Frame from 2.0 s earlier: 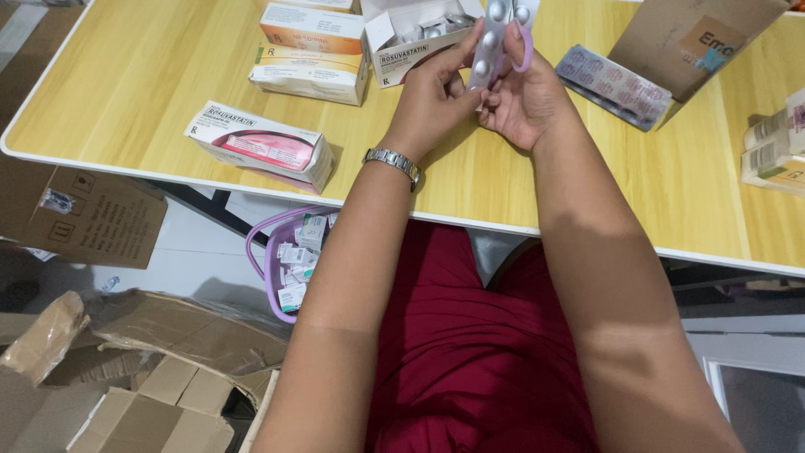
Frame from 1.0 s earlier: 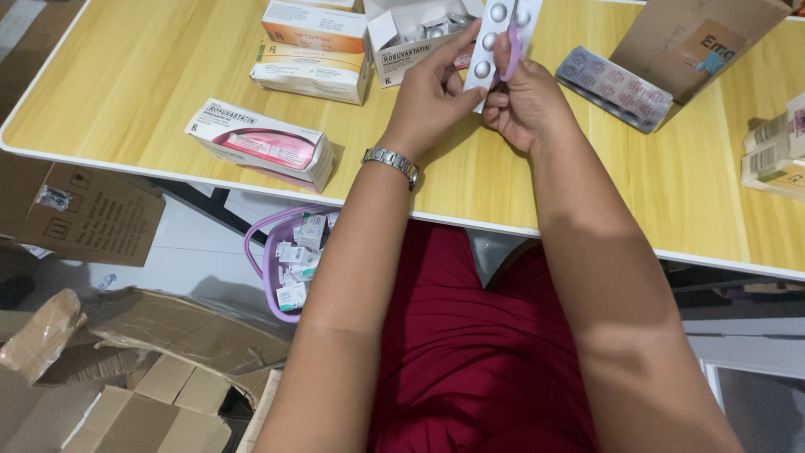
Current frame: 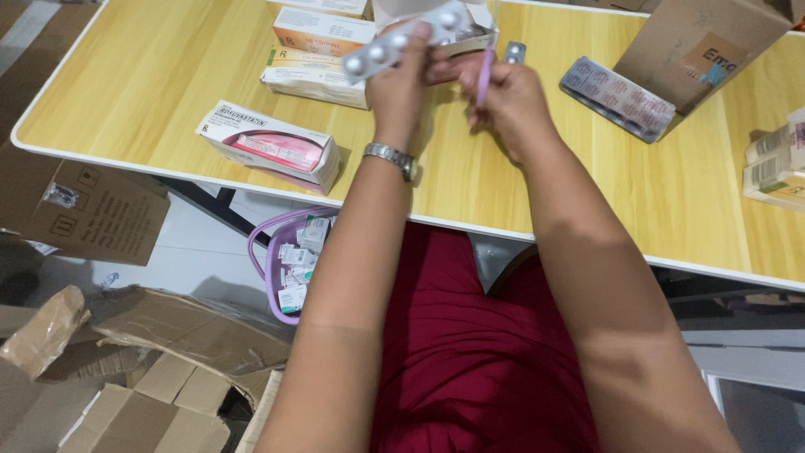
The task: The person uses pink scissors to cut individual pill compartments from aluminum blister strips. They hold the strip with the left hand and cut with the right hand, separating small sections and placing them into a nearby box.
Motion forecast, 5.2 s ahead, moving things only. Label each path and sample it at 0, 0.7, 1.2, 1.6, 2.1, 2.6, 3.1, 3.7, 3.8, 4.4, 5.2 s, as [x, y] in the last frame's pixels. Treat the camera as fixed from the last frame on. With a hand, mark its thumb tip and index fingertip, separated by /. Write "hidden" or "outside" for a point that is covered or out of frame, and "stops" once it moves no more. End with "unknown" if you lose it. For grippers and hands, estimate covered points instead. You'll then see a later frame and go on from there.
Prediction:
pink scissors: [487, 63] [455, 79] [450, 72] [451, 72] [452, 69] [453, 68] [452, 66] [455, 66] [455, 65] [448, 71] [453, 65]
silver five-pill blister strip: [401, 42] [401, 41] [401, 41] [402, 37] [406, 34] [389, 30] [414, 31] [417, 29] [419, 29] [402, 22] [423, 28]
left hand: [422, 32]/[428, 35] [422, 32]/[423, 34] [419, 29]/[423, 33] [420, 27]/[424, 35] [399, 24]/[417, 40] [380, 25]/[395, 32] [405, 28]/[423, 34] [395, 27]/[414, 40] [383, 31]/[397, 42] [379, 27]/[393, 36] [399, 29]/[416, 37]
right hand: [465, 76]/[462, 84] [451, 92]/[445, 126] [444, 81]/[441, 118] [443, 81]/[443, 120] [444, 80]/[447, 116] [454, 73]/[447, 115] [450, 73]/[445, 116] [448, 72]/[448, 113] [448, 72]/[449, 113] [447, 82]/[443, 120] [450, 75]/[445, 112]

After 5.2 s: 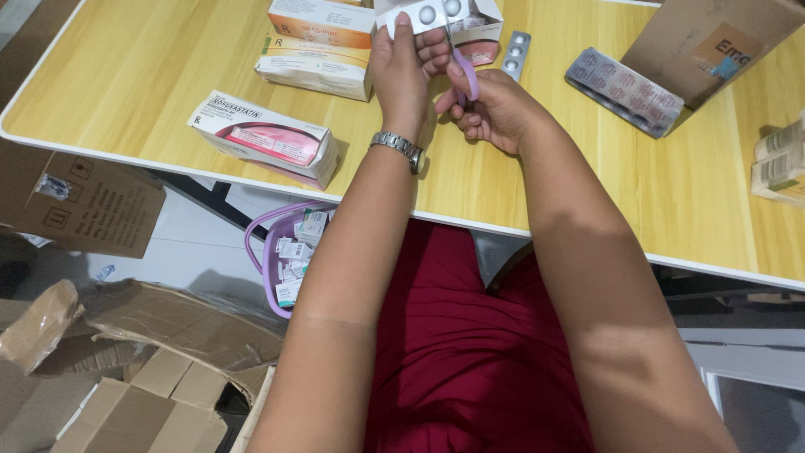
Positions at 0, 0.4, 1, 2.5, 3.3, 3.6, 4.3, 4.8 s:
pink scissors: [457, 54] [456, 57] [462, 56] [458, 60] [537, 27] [525, 40] [543, 21] [481, 56]
silver five-pill blister strip: [425, 15] [425, 16] [410, 8] [417, 16] hidden hidden hidden hidden
silver five-pill blister strip: [514, 59] [514, 59] [514, 59] [514, 59] [503, 68] [489, 83] [488, 43] [400, 6]
left hand: [400, 16]/[417, 24] [401, 17]/[415, 28] [396, 16]/[406, 22] [421, 15]/[417, 17] [512, 114]/[498, 101] [471, 91]/[476, 78] [460, 70]/[463, 57] [371, 28]/[346, 14]
right hand: [453, 65]/[447, 104] [450, 67]/[448, 107] [467, 62]/[447, 107] [450, 72]/[449, 107] [522, 51]/[518, 76] [497, 62]/[508, 87] [515, 42]/[534, 55] [486, 77]/[480, 98]

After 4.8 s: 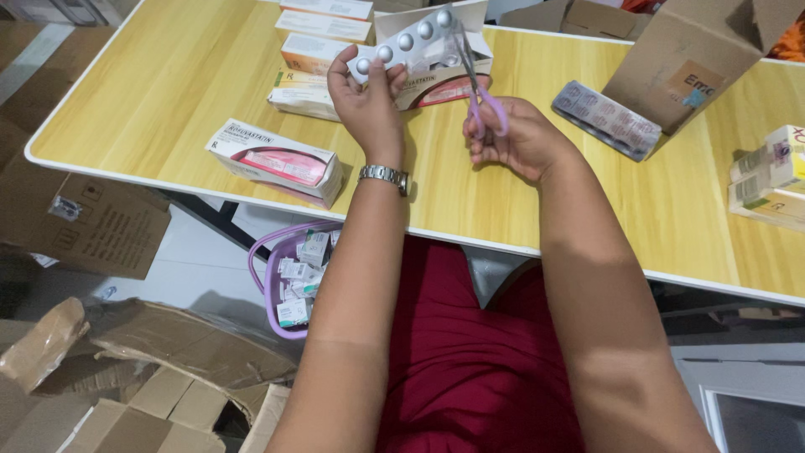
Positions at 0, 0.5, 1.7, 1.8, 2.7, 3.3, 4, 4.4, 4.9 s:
pink scissors: [477, 88] [462, 87] [458, 89] [457, 88] [446, 89] [445, 89] stops
silver five-pill blister strip: [404, 44] [413, 57] [414, 62] [414, 63] [409, 60] [408, 61] [395, 58] [408, 62] [412, 60]
left hand: [377, 62]/[354, 50] [381, 66]/[362, 47] [383, 72]/[365, 57] [384, 73]/[364, 57] [390, 69]/[371, 53] [389, 70]/[370, 55] [386, 65]/[367, 53] [399, 67]/[383, 55] [403, 66]/[387, 53]
right hand: [482, 107]/[477, 126] [464, 104]/[464, 125] [456, 100]/[462, 128] [455, 102]/[461, 128] [450, 99]/[452, 123] [444, 101]/[450, 123] stops

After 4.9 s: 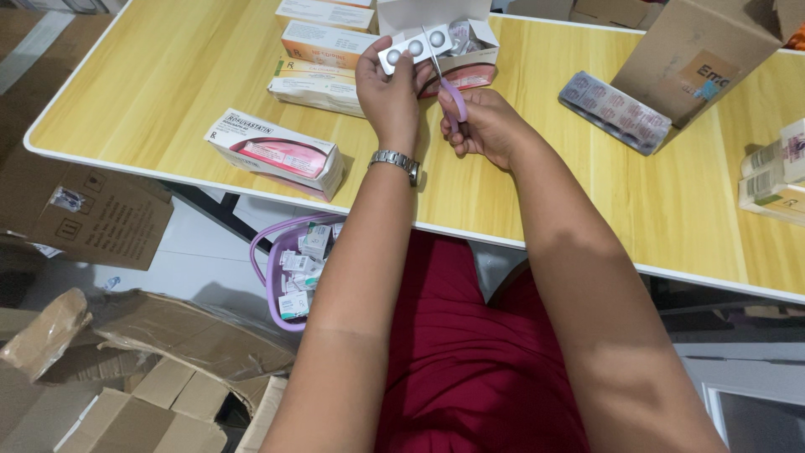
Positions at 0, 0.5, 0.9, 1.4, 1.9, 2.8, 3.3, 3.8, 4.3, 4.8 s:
pink scissors: [444, 82] [447, 81] [454, 76] [446, 82] [446, 82] [482, 67] [578, 49] [601, 55] [568, 34] [467, 124]
silver five-pill blister strip: [415, 48] [413, 47] [398, 41] [423, 45] [421, 48] hidden hidden hidden hidden hidden
silver ten-pill blister pack: [616, 109] [616, 109] [616, 109] [616, 109] [616, 109] [616, 109] [616, 109] [565, 98] [515, 86] [353, 6]
left hand: [405, 54]/[390, 41] [404, 51]/[391, 34] [389, 47]/[378, 34] [418, 50]/[407, 33] [420, 52]/[409, 35] [414, 68]/[424, 27] [451, 81]/[453, 78] [475, 109]/[477, 104] [498, 103]/[504, 98] [357, 36]/[353, 20]
right hand: [444, 94]/[451, 116] [444, 91]/[452, 119] [454, 90]/[459, 111] [448, 93]/[454, 120] [443, 93]/[455, 117] [480, 81]/[481, 98] [575, 81]/[592, 85] [590, 77]/[607, 88] [538, 50]/[564, 63] [471, 144]/[473, 152]

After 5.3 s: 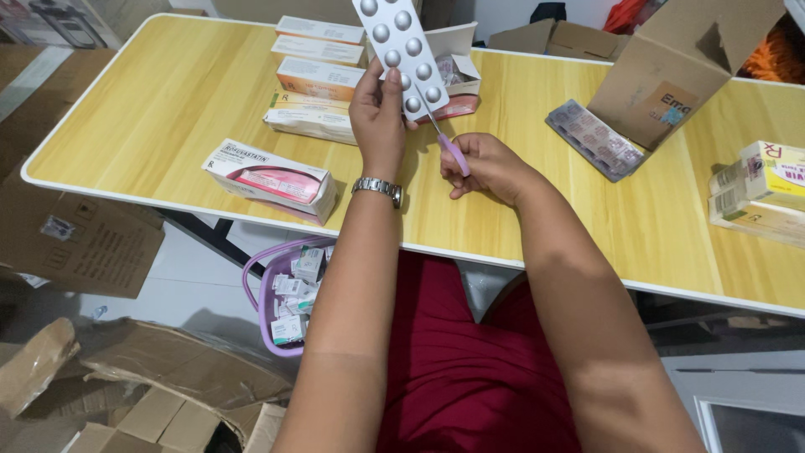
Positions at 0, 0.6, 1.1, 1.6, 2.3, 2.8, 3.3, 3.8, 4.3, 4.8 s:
pink scissors: [444, 140] [443, 139] [440, 142] [440, 138] [446, 127] [445, 128] [445, 129] [459, 120] stops
silver ten-pill blister pack: [402, 50] [388, 64] [381, 69] [379, 71] [393, 79] [392, 79] [392, 81] [414, 89] [415, 91] [420, 94]
left hand: [394, 72]/[394, 52] [392, 71]/[392, 52] [391, 71]/[387, 50] [391, 73]/[386, 50] [414, 81]/[416, 61] [413, 78]/[416, 60] [412, 79]/[417, 60] [433, 88]/[440, 70] stops
right hand: [444, 160]/[449, 165] [440, 155]/[446, 164] [437, 160]/[447, 168] [437, 159]/[451, 168] [447, 140]/[449, 159] [439, 147]/[452, 158] [440, 146]/[453, 158] [459, 128]/[454, 144] [453, 133]/[447, 144] [453, 134]/[448, 145]

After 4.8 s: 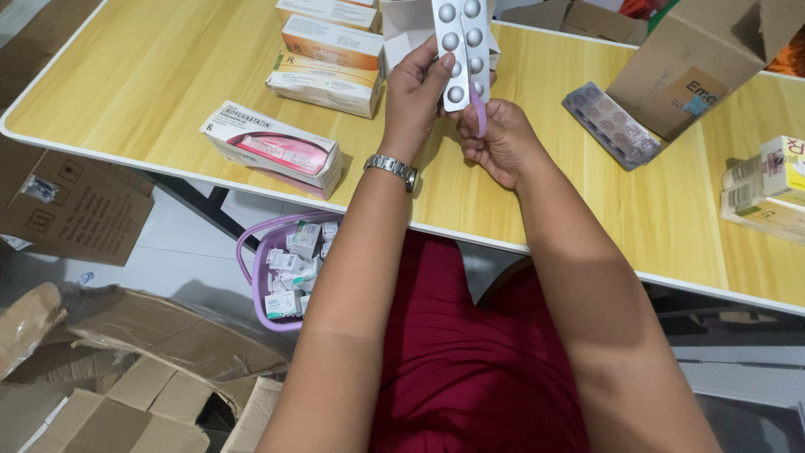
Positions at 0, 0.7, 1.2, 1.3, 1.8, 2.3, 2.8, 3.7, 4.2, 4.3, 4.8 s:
silver ten-pill blister pack: [462, 42] [450, 40] [450, 44] [442, 41] [461, 48] [470, 50] [474, 56] [464, 57] stops
left hand: [451, 56]/[461, 35] [434, 53]/[431, 33] [438, 63]/[434, 46] [433, 58]/[426, 41] [451, 64]/[448, 43] [458, 74]/[458, 42] [463, 75]/[467, 59] [444, 51]/[450, 77] [441, 53]/[449, 71] [441, 53]/[447, 73] [439, 50]/[442, 73]
right hand: [467, 107]/[460, 119] [484, 100]/[456, 121] [484, 102]/[466, 128] [485, 102]/[467, 127] [489, 98]/[462, 113] [487, 97]/[463, 106] [484, 97]/[464, 104] [477, 100]/[455, 115] [471, 103]/[464, 125] stops

